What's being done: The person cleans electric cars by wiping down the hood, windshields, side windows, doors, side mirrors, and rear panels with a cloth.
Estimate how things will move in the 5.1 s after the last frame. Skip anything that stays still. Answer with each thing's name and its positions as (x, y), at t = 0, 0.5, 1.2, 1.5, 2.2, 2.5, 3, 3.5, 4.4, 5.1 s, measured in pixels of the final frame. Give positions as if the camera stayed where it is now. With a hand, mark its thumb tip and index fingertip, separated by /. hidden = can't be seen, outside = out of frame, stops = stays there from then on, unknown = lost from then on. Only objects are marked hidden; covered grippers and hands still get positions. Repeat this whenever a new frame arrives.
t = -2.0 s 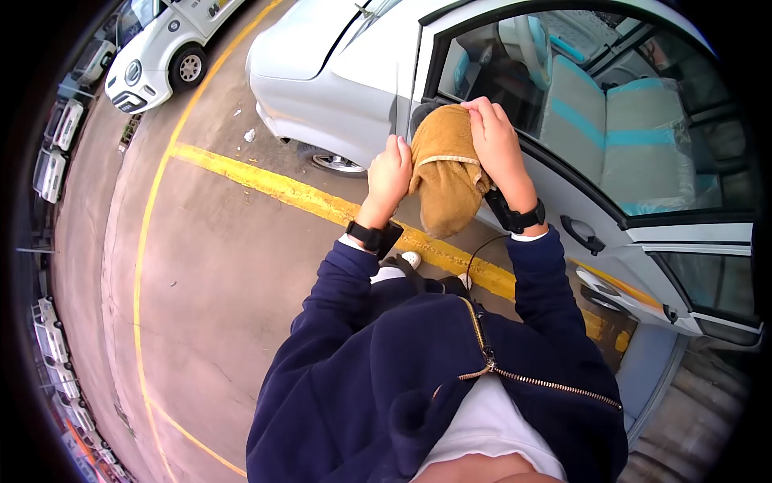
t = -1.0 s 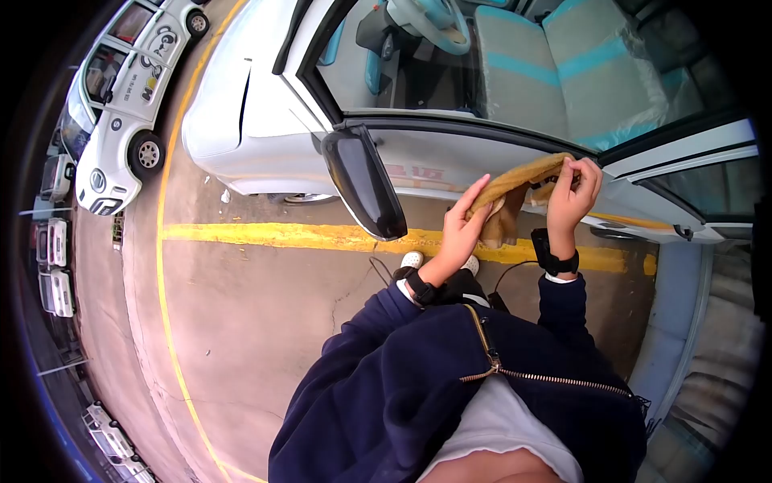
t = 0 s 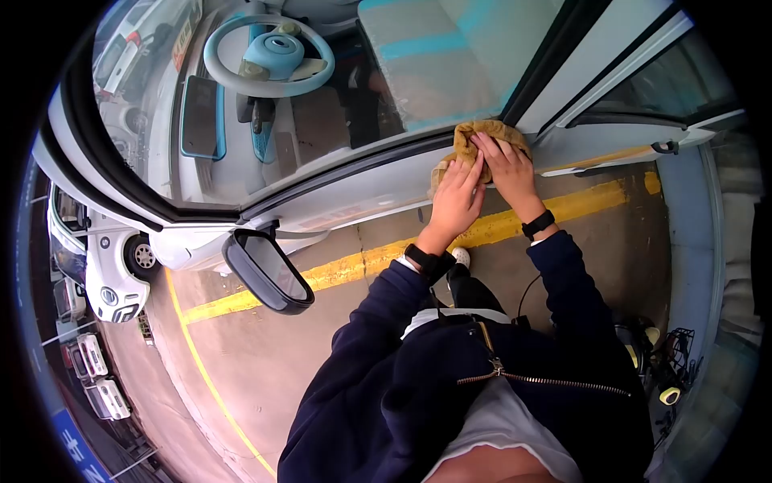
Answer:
tan cleaning cloth: (479, 147) (494, 173) (492, 187) (490, 182) (491, 181) (492, 182) (539, 115) (485, 155) (532, 110) (634, 133)
left hand: (482, 188)/(478, 151) (471, 208)/(481, 180) (498, 186)/(478, 169) (497, 187)/(479, 168) (499, 185)/(480, 171) (501, 185)/(481, 171) (482, 135)/(490, 113) (465, 167)/(478, 157) (491, 137)/(503, 113) (622, 156)/(629, 143)
right hand: (486, 156)/(471, 137) (493, 189)/(488, 183) (502, 180)/(503, 175) (506, 180)/(511, 179) (506, 181)/(509, 179) (507, 184)/(510, 184) (575, 131)/(597, 122) (488, 168)/(496, 155) (510, 118)/(519, 103) (631, 135)/(637, 122)

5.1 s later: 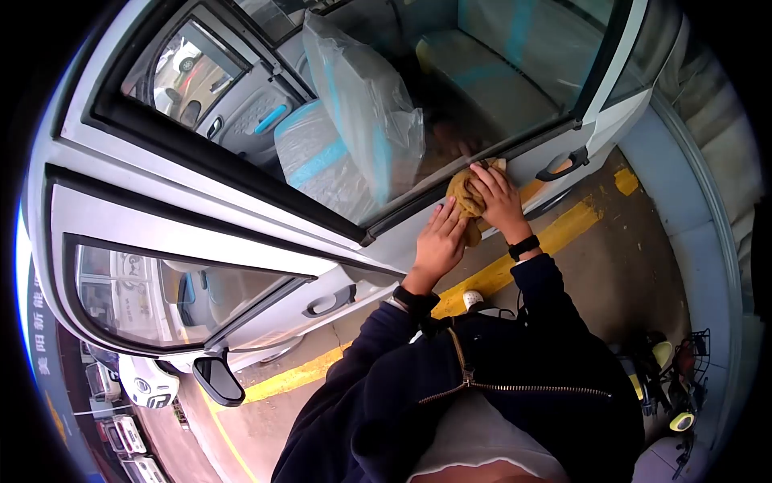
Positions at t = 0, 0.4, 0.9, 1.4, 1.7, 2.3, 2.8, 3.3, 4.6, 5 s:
tan cleaning cloth: (470, 193) (514, 187) (447, 209) (554, 149) (558, 163) (535, 193) (582, 199) (571, 166) (561, 168) (591, 170)
left hand: (458, 232)/(462, 213) (498, 239)/(503, 215) (413, 274)/(411, 258) (538, 179)/(549, 152) (534, 195)/(548, 170) (517, 246)/(525, 223) (558, 217)/(561, 191) (555, 181)/(551, 168) (539, 195)/(540, 186) (580, 187)/(577, 184)
right hand: (475, 194)/(470, 177) (523, 176)/(532, 159) (451, 216)/(438, 207) (558, 149)/(577, 131) (565, 167)/(575, 151) (566, 191)/(565, 176) (602, 196)/(604, 178) (585, 168)/(581, 158) (576, 179)/(565, 172) (611, 168)/(598, 159)

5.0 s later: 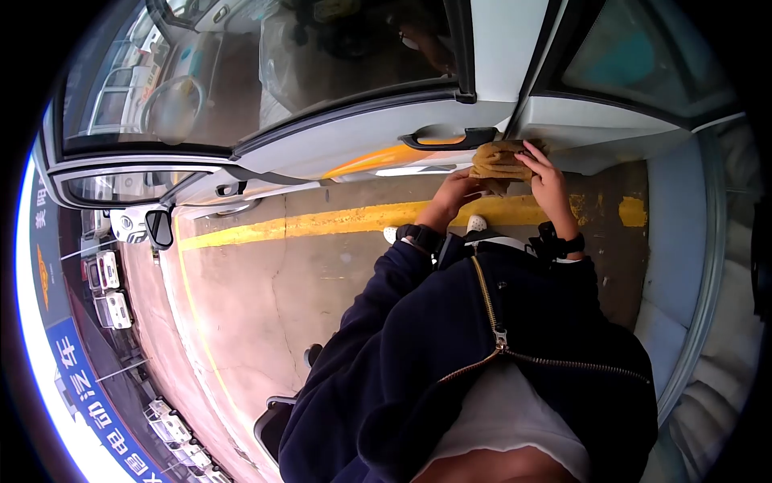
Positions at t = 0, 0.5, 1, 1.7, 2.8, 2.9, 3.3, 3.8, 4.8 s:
tan cleaning cloth: (504, 163) (460, 162) (441, 173) (395, 208) (400, 210) (402, 210) (312, 232) (273, 219) (235, 162)
left hand: (476, 175)/(484, 169) (412, 174)/(430, 147) (377, 179)/(379, 165) (318, 194)/(331, 201) (370, 219)/(376, 209) (364, 224)/(376, 206) (284, 262)/(291, 250) (239, 225)/(276, 200) (248, 172)/(247, 168)
right hand: (537, 176)/(518, 155) (532, 163)/(520, 149) (497, 169)/(485, 155) (436, 189)/(425, 177) (420, 191)/(402, 155) (424, 188)/(409, 159) (346, 209)/(342, 199) (267, 177)/(276, 146) (238, 173)/(233, 159)

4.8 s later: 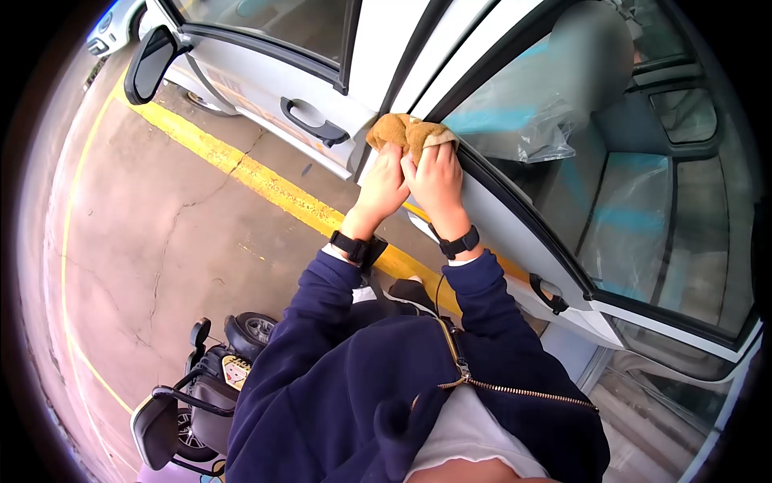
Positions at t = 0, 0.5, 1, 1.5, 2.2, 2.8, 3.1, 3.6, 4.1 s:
tan cleaning cloth: (410, 135) (431, 188) (418, 151) (495, 202) (573, 299) (711, 307) (590, 263) (638, 272) (544, 197)
left hand: (412, 164)/(403, 152) (436, 217)/(429, 194) (429, 174)/(427, 145) (507, 222)/(506, 197) (561, 321)/(576, 307) (701, 306)/(717, 298) (578, 272)/(591, 259) (625, 266)/(629, 258) (533, 215)/(519, 199)
right hand: (405, 154)/(424, 138) (441, 206)/(451, 190) (419, 176)/(420, 160) (506, 231)/(510, 216) (564, 322)/(578, 311) (698, 319)/(704, 312) (580, 282)/(599, 271) (615, 306)/(627, 296) (539, 226)/(551, 208)

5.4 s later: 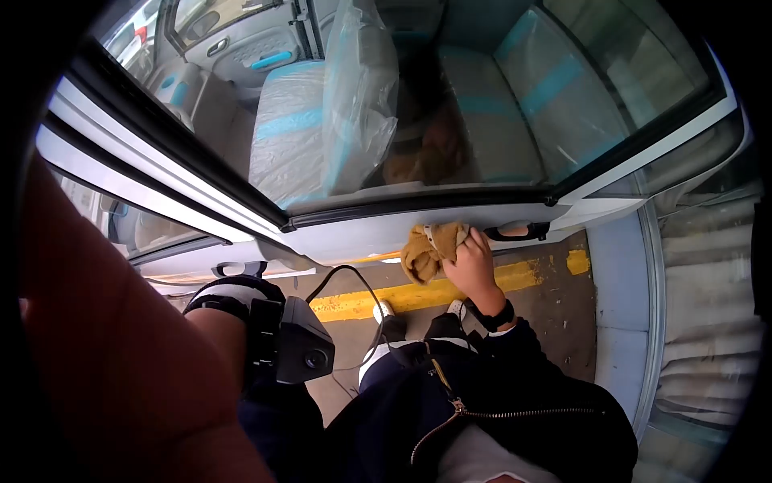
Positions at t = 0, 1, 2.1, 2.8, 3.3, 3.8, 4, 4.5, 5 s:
tan cleaning cloth: (432, 249) (576, 284) (671, 181) (628, 198) (706, 117) (584, 188) (591, 189) (721, 116) (578, 191)
left hand: (289, 248)/(231, 123) (731, 328)/(732, 346) (669, 209)/(681, 201) (613, 218)/(625, 208) (677, 154)/(682, 126) (587, 219)/(577, 201) (592, 222)/(581, 204) (694, 145)/(707, 127) (582, 216)/(569, 197)
right hand: (446, 250)/(451, 234) (588, 293)/(591, 281) (663, 197)/(670, 181) (625, 214)/(629, 201) (702, 146)/(711, 129) (590, 209)/(588, 191) (599, 211)/(597, 197) (716, 138)/(723, 121) (591, 208)/(587, 194)

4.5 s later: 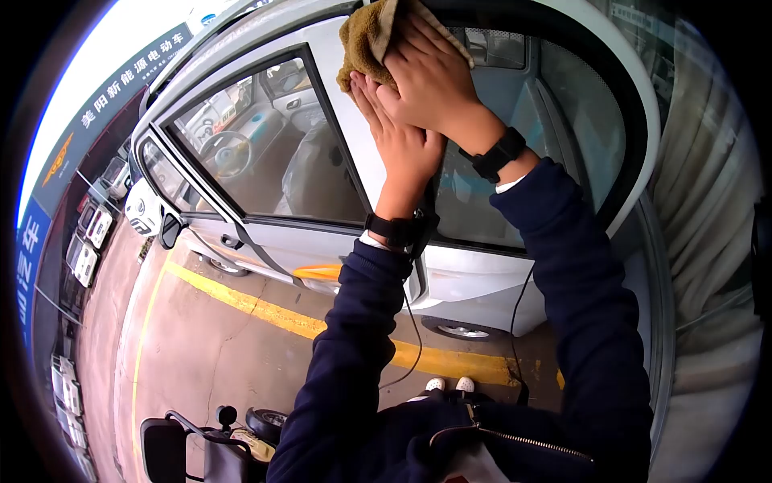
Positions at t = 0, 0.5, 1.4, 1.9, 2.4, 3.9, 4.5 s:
tan cleaning cloth: (388, 42) (435, 238) (566, 265) (472, 270) (519, 279) (588, 204) (579, 165)
left hand: (435, 111)/(378, 76) (461, 274)/(443, 250) (535, 283)/(556, 269) (473, 309)/(476, 290) (512, 318)/(510, 293) (605, 231)/(595, 214) (599, 183)/(587, 169)
right hand: (383, 75)/(383, 46) (435, 253)/(428, 236) (555, 276)/(566, 264) (462, 282)/(460, 271) (521, 287)/(522, 275) (596, 212)/(591, 201) (588, 167)/(582, 163)

